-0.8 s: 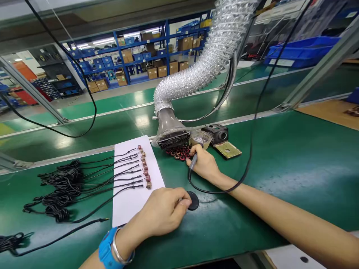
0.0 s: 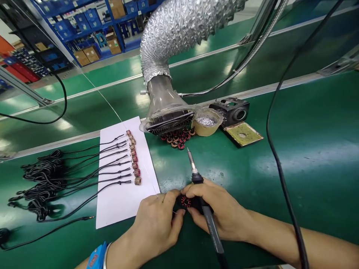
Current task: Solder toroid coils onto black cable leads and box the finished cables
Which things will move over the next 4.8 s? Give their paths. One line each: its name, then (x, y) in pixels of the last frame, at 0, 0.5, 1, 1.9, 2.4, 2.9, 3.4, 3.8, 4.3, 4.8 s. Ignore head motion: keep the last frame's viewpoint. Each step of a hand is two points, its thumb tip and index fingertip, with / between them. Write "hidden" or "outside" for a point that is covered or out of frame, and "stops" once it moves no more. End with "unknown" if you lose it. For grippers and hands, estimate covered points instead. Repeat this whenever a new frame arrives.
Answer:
soldering iron: (205, 207) (206, 205) (205, 206) (204, 221) (213, 221) (220, 211) (217, 211) (217, 212) (212, 214) (219, 206)
thin silver solder wire: (107, 101) (107, 104) (107, 106) (97, 104) (100, 108) (107, 107) (111, 110) (119, 107) (126, 105) (135, 106)
left hand: (180, 211)/(181, 195) (178, 209)/(181, 196) (178, 208)/(181, 195) (178, 199)/(179, 207) (181, 197)/(178, 207) (184, 205)/(183, 213) (184, 203)/(184, 211) (184, 204)/(185, 209) (181, 204)/(187, 205) (177, 194)/(178, 194)
right hand: (195, 206)/(188, 201) (192, 202)/(187, 196) (188, 201)/(188, 198) (198, 202)/(189, 205) (208, 210)/(191, 210) (206, 196)/(196, 194) (202, 199)/(195, 199) (202, 200)/(194, 201) (205, 200)/(191, 199) (208, 196)/(198, 192)

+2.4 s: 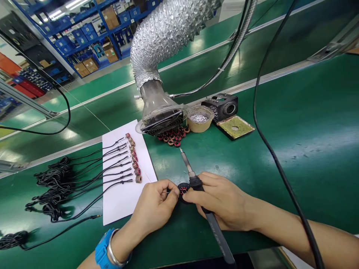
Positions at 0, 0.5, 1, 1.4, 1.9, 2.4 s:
soldering iron: (206, 209) (210, 199) (208, 199) (207, 200) (205, 202) (209, 194)
thin silver solder wire: (96, 117) (99, 116) (101, 119) (105, 116) (108, 114) (115, 113)
left hand: (178, 191)/(177, 201) (182, 198)/(182, 206) (181, 196)/(182, 204) (181, 197)/(183, 202) (178, 197)/(184, 198) (174, 188)/(176, 189)
right hand: (202, 200)/(186, 201) (199, 187)/(189, 185) (196, 190)/(188, 190) (194, 190)/(187, 192) (198, 190)/(185, 191) (200, 187)/(190, 184)

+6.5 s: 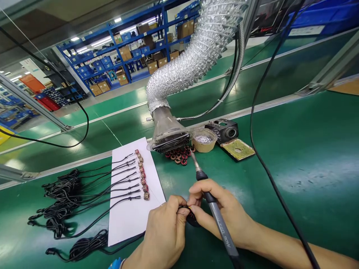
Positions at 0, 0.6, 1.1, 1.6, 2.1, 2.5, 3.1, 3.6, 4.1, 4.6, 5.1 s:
soldering iron: (214, 210) (211, 214) (220, 207) (215, 214) (215, 219) (212, 220) (232, 224) (279, 238) (277, 236) (273, 238) (272, 257)
bundled black cable: (89, 246) (89, 246) (90, 242) (89, 242) (90, 241) (92, 240) (95, 239) (97, 240) (99, 239) stops
left hand: (183, 209)/(187, 212) (180, 208)/(183, 220) (186, 203)/(184, 215) (188, 211)/(185, 221) (188, 221)/(191, 224) (186, 213)/(186, 224) (182, 212)/(184, 221) (185, 211)/(186, 219) stops
right hand: (195, 206)/(192, 194) (187, 208)/(194, 202) (195, 204)/(197, 193) (192, 209)/(190, 200) (195, 210)/(189, 211) (195, 211)/(186, 212) (209, 206)/(196, 197) (236, 222)/(227, 215) (232, 222)/(225, 216) (231, 226)/(222, 218) (234, 241)/(220, 225)

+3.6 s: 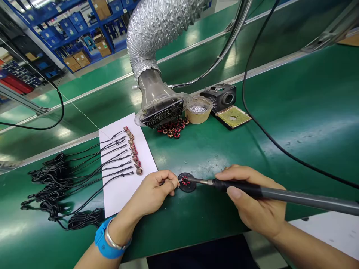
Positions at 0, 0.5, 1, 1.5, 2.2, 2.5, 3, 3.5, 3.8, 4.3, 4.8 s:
soldering iron: (269, 194) (267, 192) (263, 195) (261, 212) (265, 208) (217, 197) (208, 199) (211, 196) (204, 203) (290, 216) (282, 216)
bundled black cable: (86, 219) (88, 218) (88, 217) (89, 217) (89, 217) (89, 217) (89, 217) (90, 216) (92, 216) stops
left hand: (176, 181)/(178, 188) (177, 182)/(179, 189) (178, 181)/(178, 189) (178, 181)/(178, 190) (179, 181)/(178, 190) (180, 181)/(178, 192) (180, 183)/(182, 194) (184, 184)/(181, 197) (185, 188)/(182, 196) stops
right hand: (226, 185)/(218, 180) (223, 185)/(216, 180) (222, 189)/(213, 183) (224, 202)/(211, 190) (227, 196)/(216, 181) (198, 183)/(185, 180) (192, 185)/(179, 181) (192, 187)/(181, 181) (196, 192)/(180, 188) (242, 206)/(229, 190) (239, 207)/(227, 195)

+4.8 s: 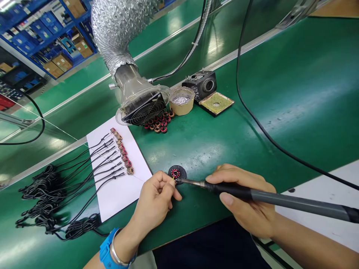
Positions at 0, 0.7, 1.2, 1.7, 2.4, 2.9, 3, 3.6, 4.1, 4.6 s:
soldering iron: (258, 196) (258, 209) (262, 208) (221, 184) (195, 177) (198, 187) (199, 188) (199, 188) (200, 193) (255, 178)
left hand: (174, 180)/(174, 188) (176, 181)/(174, 188) (176, 180)/(175, 188) (170, 176)/(173, 184) (171, 176)/(174, 187) (171, 178)/(174, 189) (171, 177)/(174, 189) (173, 176)/(174, 186) (177, 178)/(175, 188) (175, 170)/(172, 179)
right hand: (221, 193)/(209, 183) (224, 203)/(206, 192) (226, 199)/(212, 186) (195, 171)/(184, 171) (178, 172)/(168, 172) (179, 177)/(171, 182) (180, 176)/(172, 181) (179, 178)/(171, 178) (184, 182)/(171, 184) (212, 170)/(201, 157)

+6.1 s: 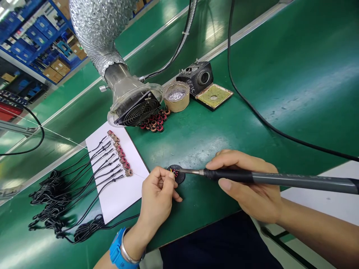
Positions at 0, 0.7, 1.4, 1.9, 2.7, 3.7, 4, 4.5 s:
soldering iron: (261, 179) (273, 145) (230, 81) (225, 82) (221, 83) stops
bundled black cable: (89, 229) (82, 235) (81, 233) (71, 248) (71, 248) (69, 246) (71, 241) (70, 241)
red wire-wound toroid coil: (174, 173) (174, 173) (174, 173) (174, 173) (174, 173) (159, 176) (158, 181) (160, 183)
left hand: (174, 171)/(173, 181) (170, 173)/(171, 184) (170, 181)/(166, 184) (133, 179)/(143, 179) (161, 178)/(166, 154) (143, 185)/(146, 181) (144, 190)/(148, 186) (145, 188)/(149, 186)
right hand: (221, 179)/(210, 172) (216, 138)/(211, 125) (210, 83)/(212, 77) (208, 106)/(209, 95) (185, 177)/(175, 171) (158, 191)/(152, 177) (161, 208)/(156, 178) (149, 181)/(159, 181)

